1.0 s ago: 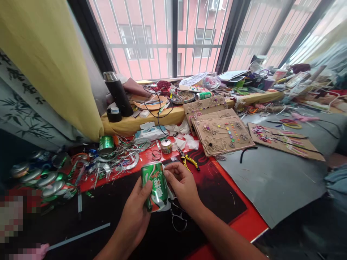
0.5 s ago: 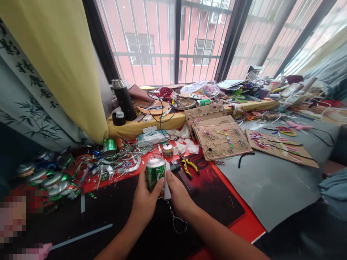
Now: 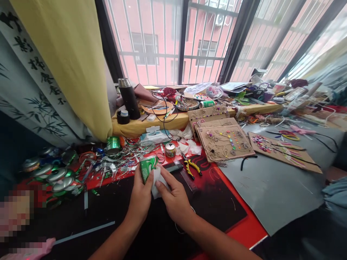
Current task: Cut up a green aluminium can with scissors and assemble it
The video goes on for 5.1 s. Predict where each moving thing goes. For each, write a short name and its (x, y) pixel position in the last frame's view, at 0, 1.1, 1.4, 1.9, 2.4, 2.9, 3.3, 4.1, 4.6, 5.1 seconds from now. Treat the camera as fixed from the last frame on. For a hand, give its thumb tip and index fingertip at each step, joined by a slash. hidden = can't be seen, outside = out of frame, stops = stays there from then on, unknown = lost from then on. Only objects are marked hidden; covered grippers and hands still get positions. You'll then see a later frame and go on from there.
green aluminium can: (149, 173) (151, 179) (156, 190) (155, 188) (154, 186) (149, 179) (150, 183) (157, 190) (156, 188) (153, 182)
white wipe: (158, 181) (156, 176) (161, 174) (162, 168) (161, 168) (153, 179) (155, 174) (163, 168) (161, 165) (159, 172)
left hand: (151, 168)/(145, 159) (146, 175)/(145, 166) (150, 181)/(149, 170) (146, 180)/(151, 170) (146, 179)/(152, 170) (140, 172)/(141, 164) (142, 178)/(142, 167) (147, 178)/(149, 169) (145, 180)/(149, 171) (151, 179)/(146, 166)
right hand: (155, 181)/(154, 165) (152, 179)/(162, 156) (158, 172)/(161, 155) (156, 173)/(160, 155) (155, 172)/(160, 154) (149, 183)/(156, 161) (150, 175)/(157, 156) (155, 170)/(158, 157) (155, 168)/(157, 156) (152, 172)/(158, 158)

